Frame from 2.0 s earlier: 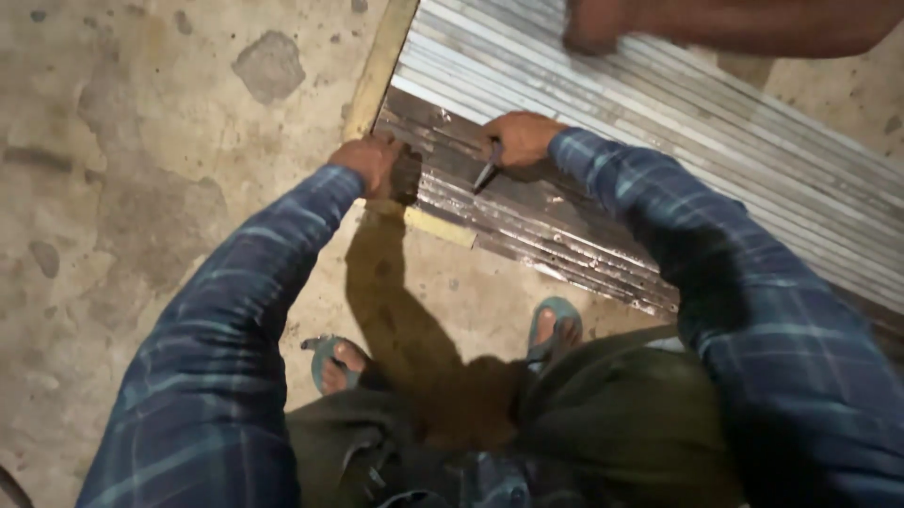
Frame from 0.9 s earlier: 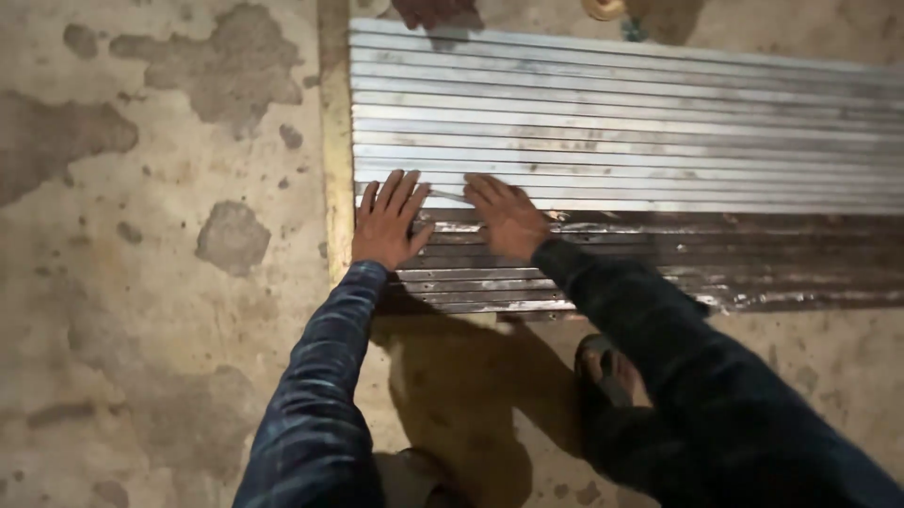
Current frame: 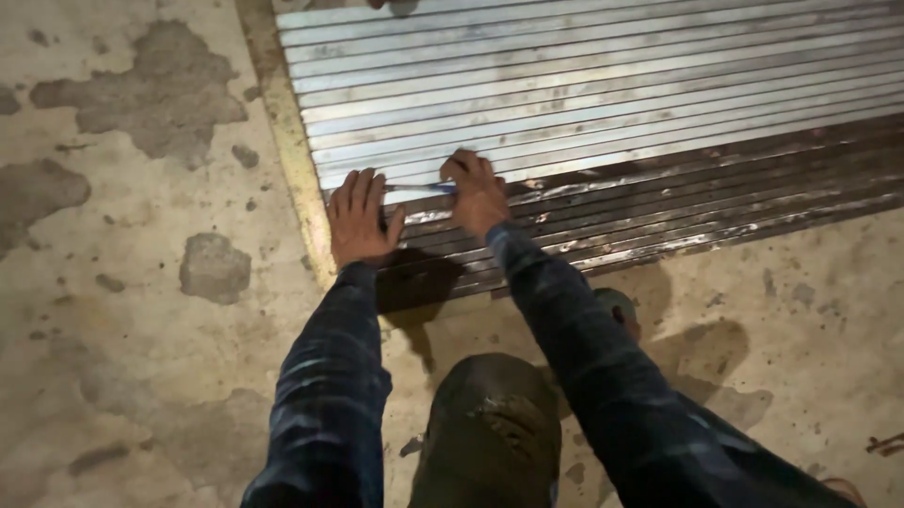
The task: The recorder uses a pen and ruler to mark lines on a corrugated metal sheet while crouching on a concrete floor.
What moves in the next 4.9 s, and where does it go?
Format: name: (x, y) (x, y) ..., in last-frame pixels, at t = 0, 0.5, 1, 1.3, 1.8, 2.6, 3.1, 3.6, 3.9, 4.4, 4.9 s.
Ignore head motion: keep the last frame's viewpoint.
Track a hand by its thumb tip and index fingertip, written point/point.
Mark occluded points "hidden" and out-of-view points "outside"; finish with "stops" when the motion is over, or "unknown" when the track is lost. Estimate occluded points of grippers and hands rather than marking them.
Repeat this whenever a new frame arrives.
ballpoint pen: (420, 188) (420, 190) (414, 197) (414, 202) hidden hidden (408, 226) (415, 247) (421, 201) (438, 175) (455, 147)
blue pen cap: (445, 188) (445, 193) (439, 200) hidden hidden hidden hidden hidden (351, 199) hidden hidden
left hand: (398, 207)/(377, 173) (391, 200)/(383, 175) (388, 201)/(383, 180) (389, 204)/(389, 186) (394, 204)/(380, 179) (400, 213)/(396, 201) (396, 221)/(390, 201) (394, 219)/(390, 203) (398, 218)/(396, 195) (396, 222)/(401, 201) (397, 200)/(389, 189)
right hand: (447, 199)/(443, 178) (449, 195)/(445, 181) (447, 215)/(441, 188) (453, 233)/(445, 198) (439, 186)/(452, 188) (436, 214)/(434, 210) (390, 229)/(385, 223) (396, 247)/(393, 238) (410, 204)/(409, 201) (424, 213)/(414, 201) (463, 151)/(452, 139)

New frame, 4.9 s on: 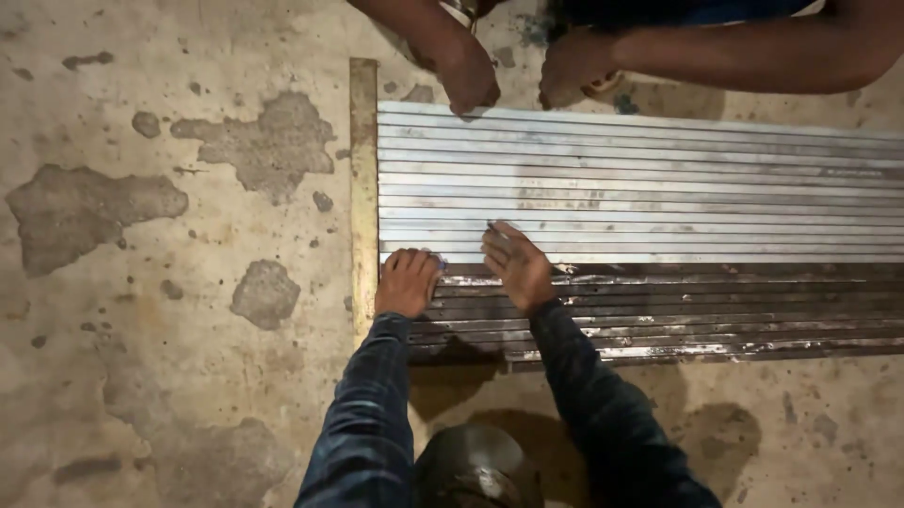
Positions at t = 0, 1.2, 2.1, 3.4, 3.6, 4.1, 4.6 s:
right hand: (507, 238)/(498, 227) (476, 242)/(480, 234) (478, 241)/(480, 233) stops

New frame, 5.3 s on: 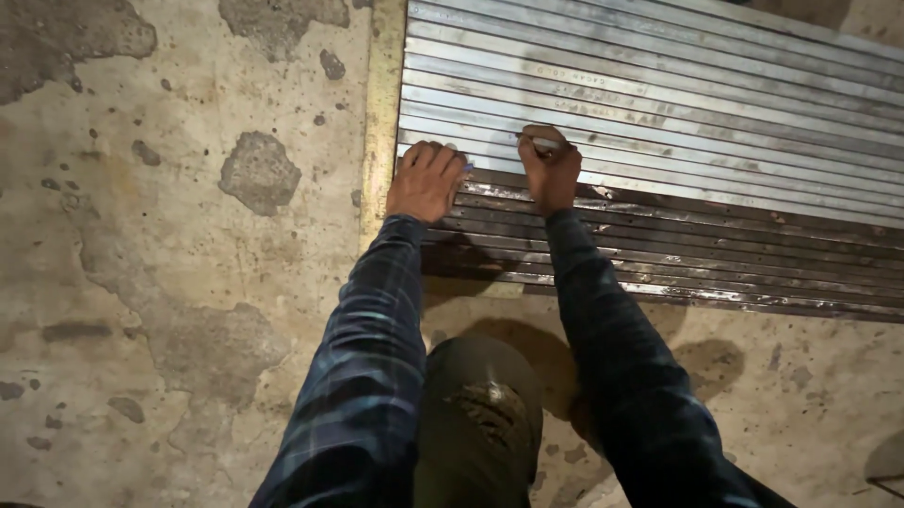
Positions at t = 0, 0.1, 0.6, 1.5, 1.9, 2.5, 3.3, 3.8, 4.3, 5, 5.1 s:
ballpoint pen: (541, 143) (540, 142) (540, 141) (538, 143) (539, 142) (540, 209) (618, 176) (739, 125) (730, 144) (698, 150) (696, 151)
blue pen cap: (469, 168) (468, 169) (467, 167) (467, 168) (467, 168) (472, 140) (532, 129) (592, 101) (627, 153) stops
left hand: (459, 180)/(460, 162) (460, 180)/(461, 161) (460, 180)/(462, 161) (459, 179)/(461, 161) (460, 179)/(461, 161) (465, 152)/(466, 135) (540, 134)/(542, 105) (613, 115)/(612, 79) (674, 157)/(666, 128) (698, 174)/(687, 136) (699, 175)/(685, 142)
right hand: (522, 139)/(524, 135) (520, 138)/(523, 134) (518, 140)/(522, 137) (517, 139)/(520, 134) (516, 140)/(519, 136) (525, 206)/(528, 199) (630, 172)/(623, 156) (701, 117)/(681, 89) (743, 145)/(704, 140) (719, 148)/(713, 146) (715, 150)/(706, 151)

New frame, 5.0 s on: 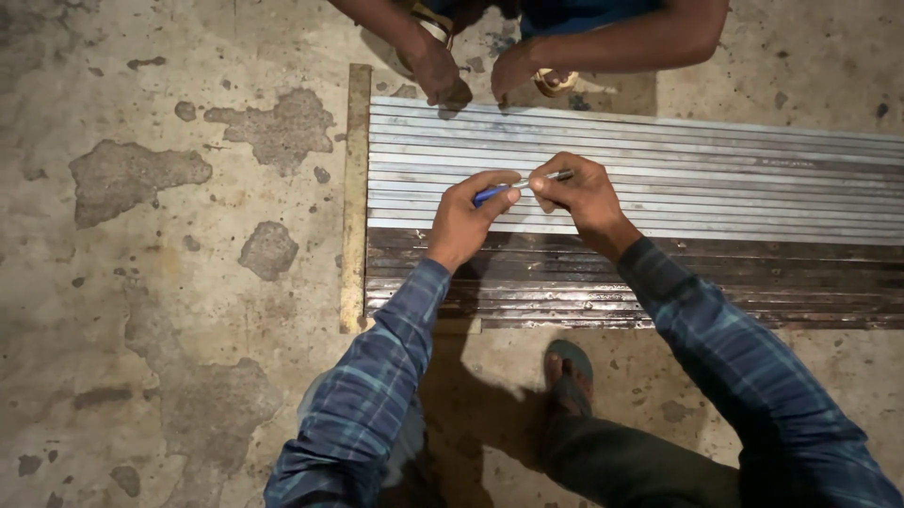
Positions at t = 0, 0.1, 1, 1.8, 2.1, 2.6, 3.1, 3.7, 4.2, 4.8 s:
ballpoint pen: (523, 185) (522, 186) (525, 186) (526, 188) (522, 186) (519, 204) (521, 202) (583, 186) (537, 188) (511, 191)
blue pen cap: (489, 195) (488, 195) (493, 194) (492, 195) (487, 176) hidden hidden (582, 177) (531, 176) (503, 179)
left hand: (519, 194)/(516, 179) (521, 195)/(516, 183) (527, 194)/(520, 185) (525, 197)/(519, 190) (509, 183)/(500, 175) (522, 190)/(523, 185) (524, 189)/(526, 182) (521, 175)/(518, 190) (542, 200)/(529, 189) (514, 188)/(501, 194)
right hand: (533, 182)/(536, 184) (532, 183)/(533, 187) (542, 172)/(541, 189) (539, 177)/(541, 190) (541, 192)/(542, 195) (526, 204)/(519, 211) (523, 208)/(520, 202) (585, 146)/(583, 201) (550, 168)/(525, 172) (510, 201)/(513, 188)

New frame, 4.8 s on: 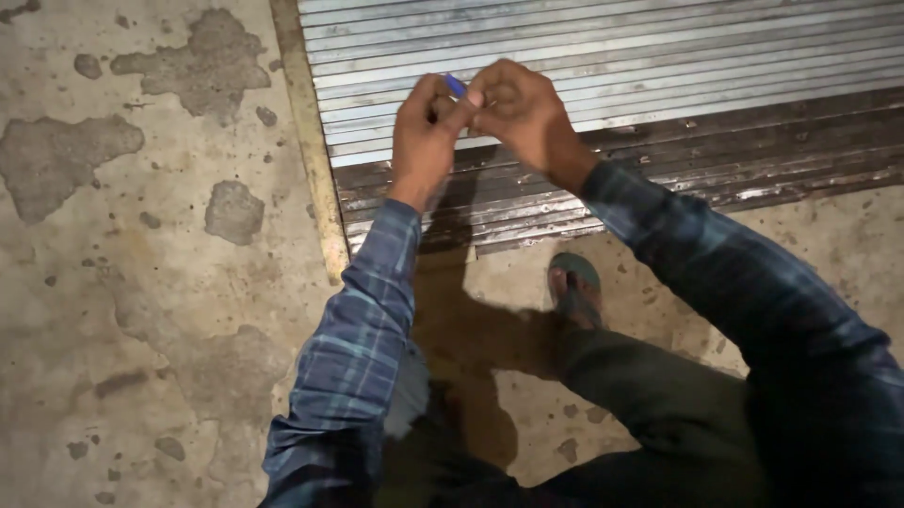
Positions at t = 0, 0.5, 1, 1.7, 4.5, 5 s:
ballpoint pen: (468, 99) (436, 87) (537, 99) (695, 212) hidden hidden
blue pen cap: (455, 86) (393, 77) hidden hidden hidden hidden
left hand: (472, 95)/(457, 105) (400, 68)/(404, 94) (519, 123)/(499, 128) (719, 227)/(699, 211) (568, 142)/(558, 142) unknown
right hand: (467, 114)/(469, 95) (553, 121)/(553, 126) (553, 143)/(558, 136) (822, 276)/(815, 255) unknown

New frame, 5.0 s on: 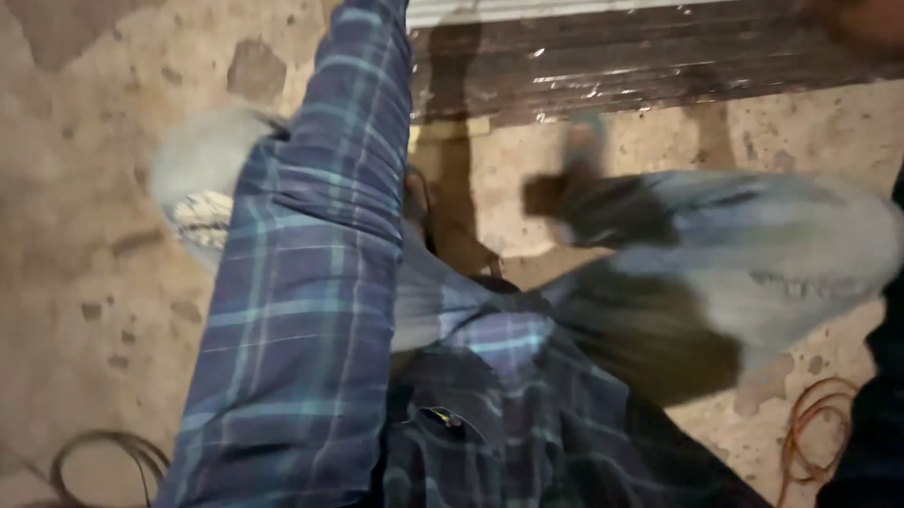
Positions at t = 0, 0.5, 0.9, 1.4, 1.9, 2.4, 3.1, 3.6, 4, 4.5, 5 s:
ballpoint pen: hidden outside (395, 71) hidden hidden hidden hidden hidden hidden hidden hidden
blue tape measure: hidden hidden (453, 87) (435, 97) (450, 104) (432, 56) (416, 37) (449, 109) (443, 120) (437, 133) (430, 146)

